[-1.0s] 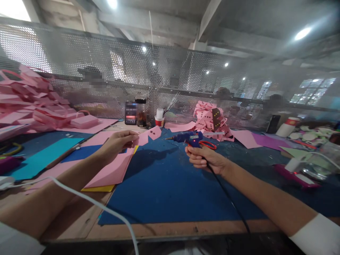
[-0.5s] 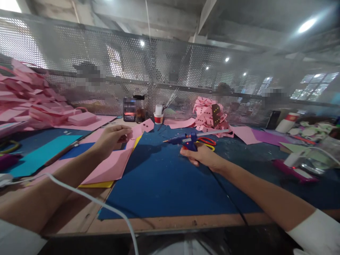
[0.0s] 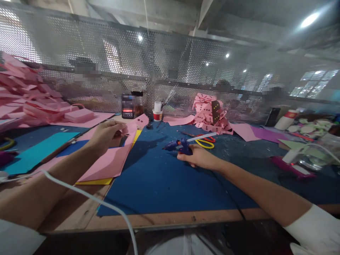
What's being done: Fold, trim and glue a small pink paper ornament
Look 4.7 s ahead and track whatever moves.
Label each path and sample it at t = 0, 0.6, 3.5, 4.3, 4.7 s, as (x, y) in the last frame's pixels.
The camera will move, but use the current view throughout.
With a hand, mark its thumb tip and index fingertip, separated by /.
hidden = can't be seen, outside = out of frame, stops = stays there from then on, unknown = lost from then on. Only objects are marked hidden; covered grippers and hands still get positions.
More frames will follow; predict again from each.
pink paper strip with dark dots: (136, 124) (137, 126) hidden (153, 134) (153, 135)
blue hot glue gun: (181, 147) (179, 148) (213, 146) (190, 136) (187, 139)
right hand: (177, 157)/(181, 158) (176, 158)/(179, 159) (211, 158)/(210, 158) (184, 149)/(186, 150) (182, 151)/(183, 152)

